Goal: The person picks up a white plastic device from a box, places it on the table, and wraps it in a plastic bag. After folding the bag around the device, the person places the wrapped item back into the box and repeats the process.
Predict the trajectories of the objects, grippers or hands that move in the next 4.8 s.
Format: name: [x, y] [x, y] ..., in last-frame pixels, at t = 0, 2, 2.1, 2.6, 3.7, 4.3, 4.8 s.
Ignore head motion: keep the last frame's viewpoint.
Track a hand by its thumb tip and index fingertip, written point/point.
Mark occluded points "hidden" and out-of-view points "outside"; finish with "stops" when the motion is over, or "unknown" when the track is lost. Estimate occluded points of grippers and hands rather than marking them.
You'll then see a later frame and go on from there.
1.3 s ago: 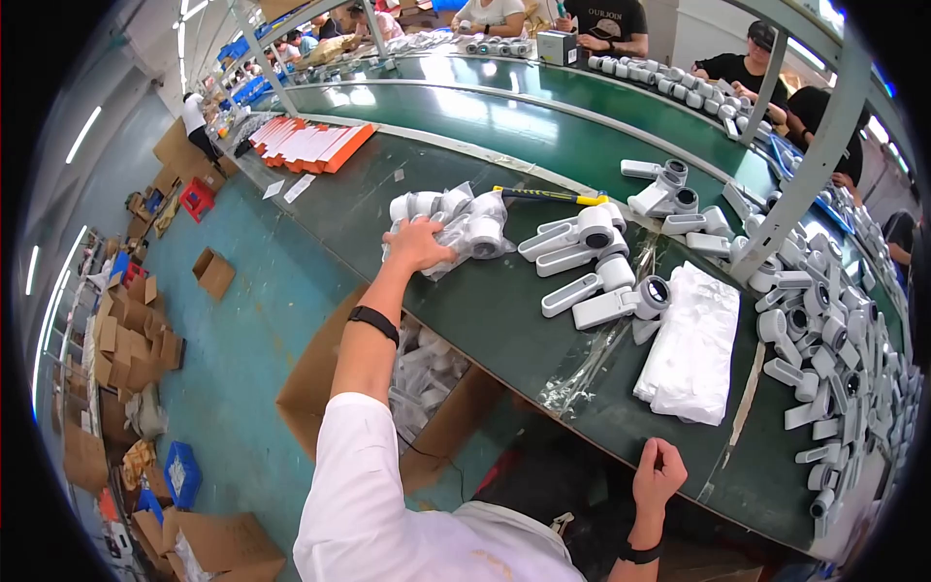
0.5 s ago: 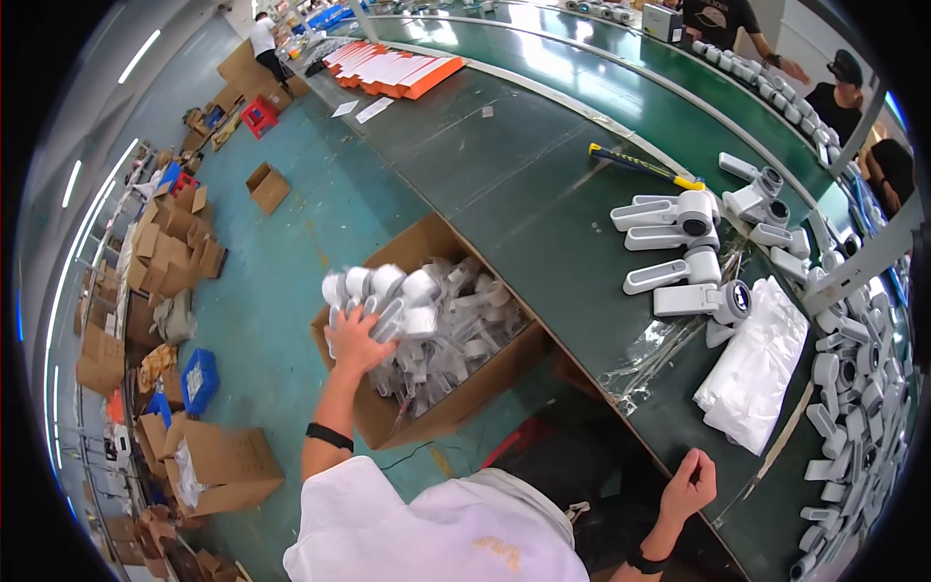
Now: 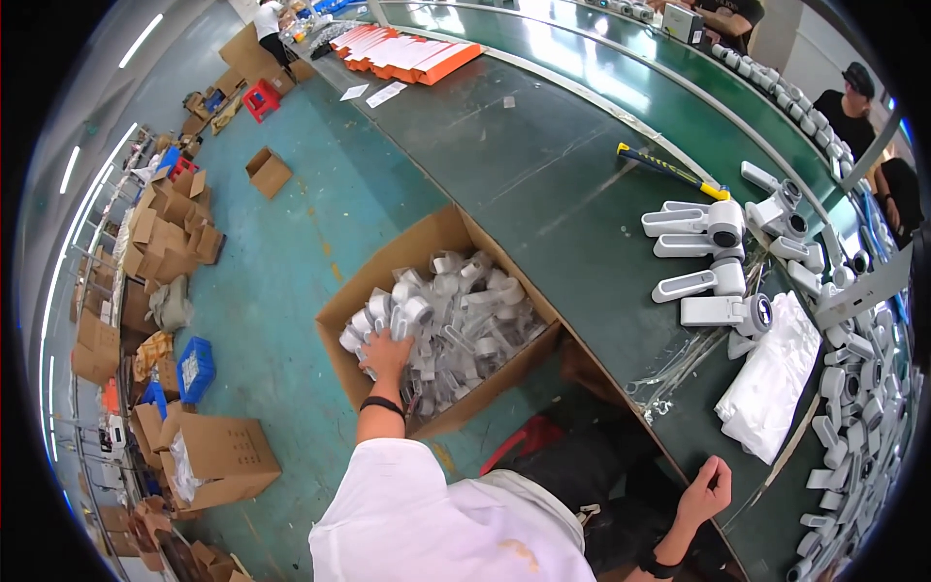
white handheld fan: [730, 311] [730, 311] [730, 311] [730, 305] [764, 474] [758, 493] [755, 499]
left hand: [413, 343]/[389, 331] [571, 380]/[574, 368] [572, 401]/[573, 394] [693, 327]/[709, 293] [700, 471]/[734, 434] [746, 415]/[747, 408] [758, 417]/[765, 402]
right hand: [715, 459]/[712, 458] [698, 459]/[698, 463] [702, 461]/[702, 464] [697, 459]/[698, 460] [745, 484]/[753, 473] [741, 500]/[750, 489] [735, 514]/[747, 495]

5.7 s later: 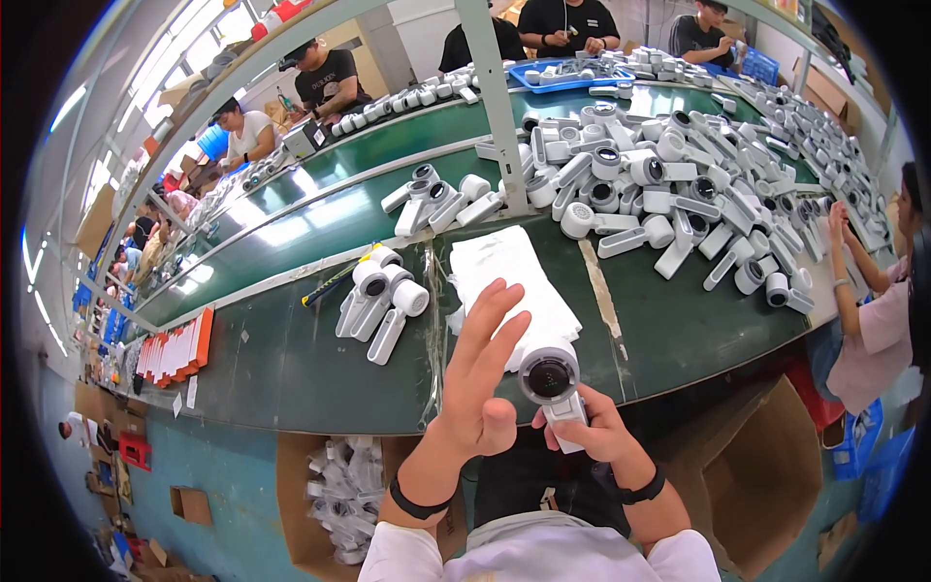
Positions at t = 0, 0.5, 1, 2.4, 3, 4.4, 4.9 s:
white handheld fan: [554, 391] [499, 433] [450, 470] [477, 449] [492, 416] [603, 362] [587, 358]
left hand: [505, 412]/[526, 312] [441, 539]/[460, 417] outside/[382, 537] [385, 509]/[440, 389] [351, 451]/[410, 356] [527, 347]/[521, 340] [522, 324]/[520, 319]
right hand: [554, 429]/[540, 396] [521, 478]/[503, 444] [495, 507]/[460, 468] [501, 485]/[482, 453] [506, 465]/[487, 435] [595, 381]/[592, 363] [579, 380]/[581, 361]

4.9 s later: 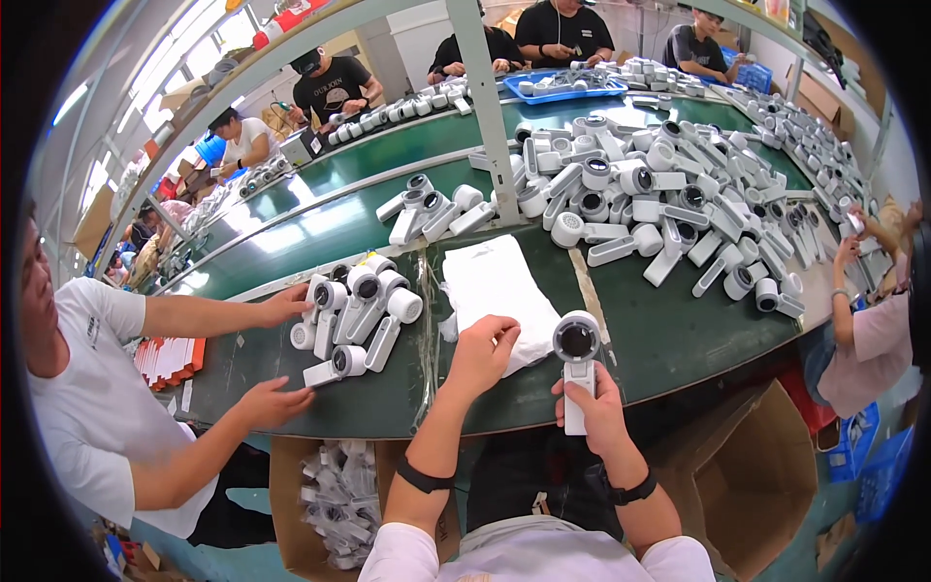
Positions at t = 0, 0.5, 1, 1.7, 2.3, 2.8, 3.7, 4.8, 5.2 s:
white handheld fan: [577, 364] [538, 371] [539, 370] [532, 360] [540, 362] [533, 376] [538, 372] [535, 370] [529, 354]
clear plastic bag: [506, 308] [504, 312] [505, 317] [504, 319] [504, 316] [509, 319] [508, 324] [506, 331] [507, 334]
left hand: [514, 330]/[512, 325] [508, 328]/[510, 322] [502, 321]/[502, 318] [506, 329]/[509, 326] [513, 334]/[512, 321] [507, 340]/[512, 335] [489, 325]/[494, 321] [495, 352]/[501, 339] [487, 347]/[490, 333]
right hand: [569, 385]/[571, 367] [555, 390]/[559, 329] [561, 391]/[547, 341] [548, 377]/[537, 333] [547, 377]/[554, 331] [547, 394]/[550, 326] [542, 387]/[539, 353] [541, 386]/[526, 333] [532, 370]/[537, 321]

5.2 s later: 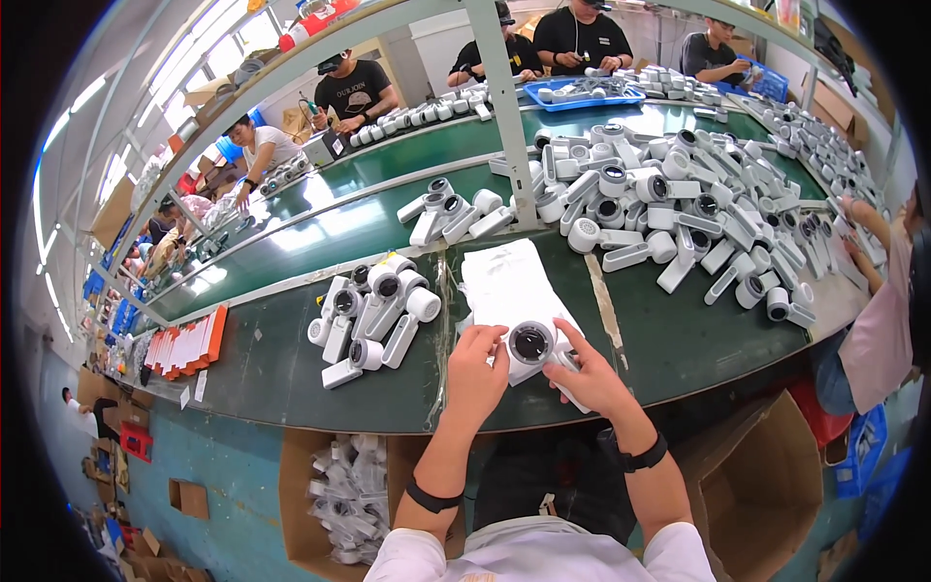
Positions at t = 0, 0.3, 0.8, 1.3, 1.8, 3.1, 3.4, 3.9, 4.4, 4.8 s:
white handheld fan: [544, 355] [540, 352] [554, 347] [542, 335] [543, 328] [296, 383] stops
white handheld fan: [355, 362] [355, 362] [355, 362] [355, 362] [355, 362] [355, 362] [356, 363] [447, 372] [480, 381] [543, 381]
clear plastic bag: [524, 335] [526, 337] [541, 335] [544, 340] [545, 340] [296, 386] stops
left hand: [504, 346]/[507, 332] [500, 345]/[504, 337] [528, 364]/[530, 355] [544, 374]/[546, 369] [519, 365]/[516, 344] [335, 383]/[317, 366] [360, 388]/[347, 369] [488, 390]/[467, 367] [496, 381]/[492, 362] [537, 395]/[532, 369]
right hand: [546, 371]/[553, 324] [547, 371]/[560, 322] [552, 356]/[565, 318] [549, 362]/[565, 318] [556, 343]/[558, 329] [535, 392]/[536, 390] [535, 392]/[537, 390] [484, 417]/[487, 372] [518, 419]/[512, 379] [537, 416]/[537, 377]

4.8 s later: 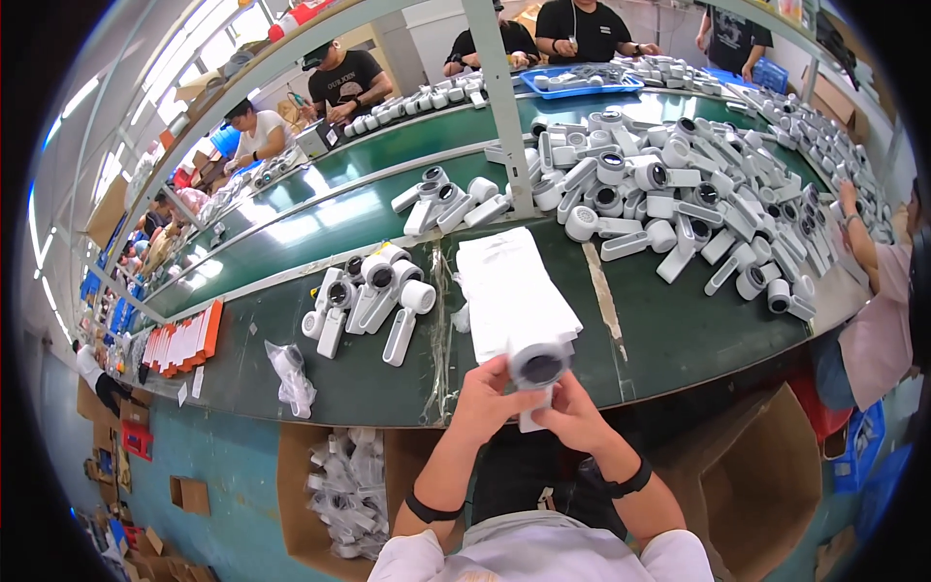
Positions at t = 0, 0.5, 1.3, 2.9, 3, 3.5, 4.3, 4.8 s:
white handheld fan: [537, 375] [624, 349] [578, 294] [577, 287] [578, 286] [603, 297] [536, 350] [530, 352]
clear plastic bag: hidden [518, 296] [513, 312] [515, 321] [519, 319] [522, 321] [512, 340] [514, 345]
left hand: [532, 388]/[526, 361] [527, 366]/[525, 358] [528, 333]/[528, 328] [483, 305]/[478, 296] [507, 313]/[499, 300] [502, 305]/[500, 299] [498, 326]/[500, 312] [495, 328]/[503, 313]
right hand: [532, 410]/[531, 369] [612, 389]/[617, 351] [546, 329]/[567, 312] [561, 318]/[588, 299] [561, 318]/[588, 299] [589, 322]/[608, 308] [556, 363]/[543, 312] [552, 355]/[536, 323]

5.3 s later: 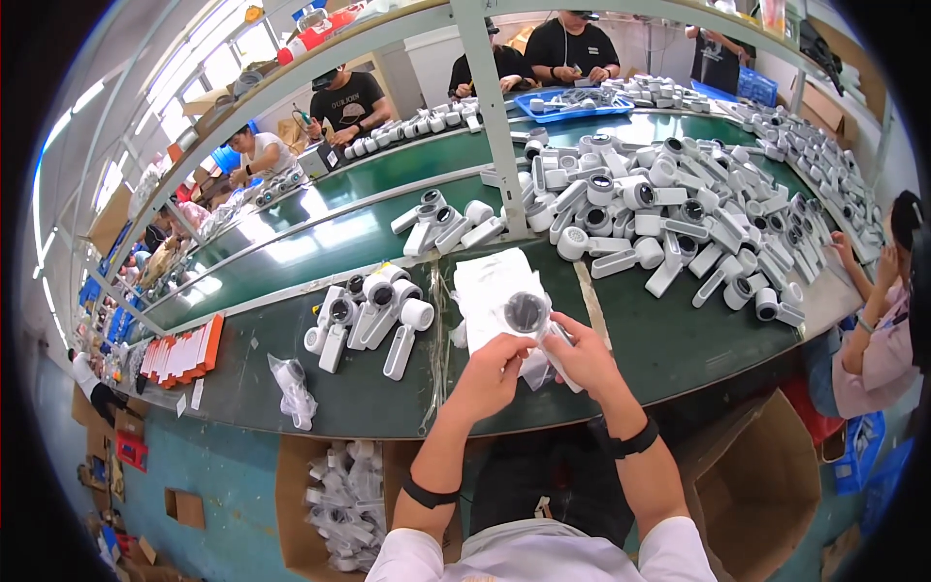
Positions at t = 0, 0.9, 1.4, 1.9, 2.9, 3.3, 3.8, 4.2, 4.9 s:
white handheld fan: [540, 329] [505, 325] [361, 347] [264, 398] [284, 387] stops
white handheld fan: [407, 333] [407, 333] [407, 333] [407, 333] [561, 358] [608, 377] [559, 382] [556, 371] [569, 324]
clear plastic bag: [529, 329] [505, 324] [375, 348] [264, 396] [283, 386] stops
clear plastic bag: hidden hidden [508, 329] [508, 329] [508, 329] [520, 325] [522, 332] [524, 338] [567, 334]
left hand: [519, 360]/[533, 343] [499, 353]/[503, 333] [394, 364]/[394, 352] [275, 418]/[255, 413] [531, 409]/[519, 375] [550, 371]/[538, 358] [520, 358]/[525, 351] [514, 357]/[517, 346] [550, 408]/[559, 399]
right hand: [545, 341]/[550, 319] [534, 329]/[533, 314] [508, 393]/[503, 384] [518, 415]/[516, 406] [536, 383]/[543, 353] [611, 400]/[602, 373] [566, 396]/[562, 345] [562, 384]/[559, 342] [562, 340]/[582, 312]

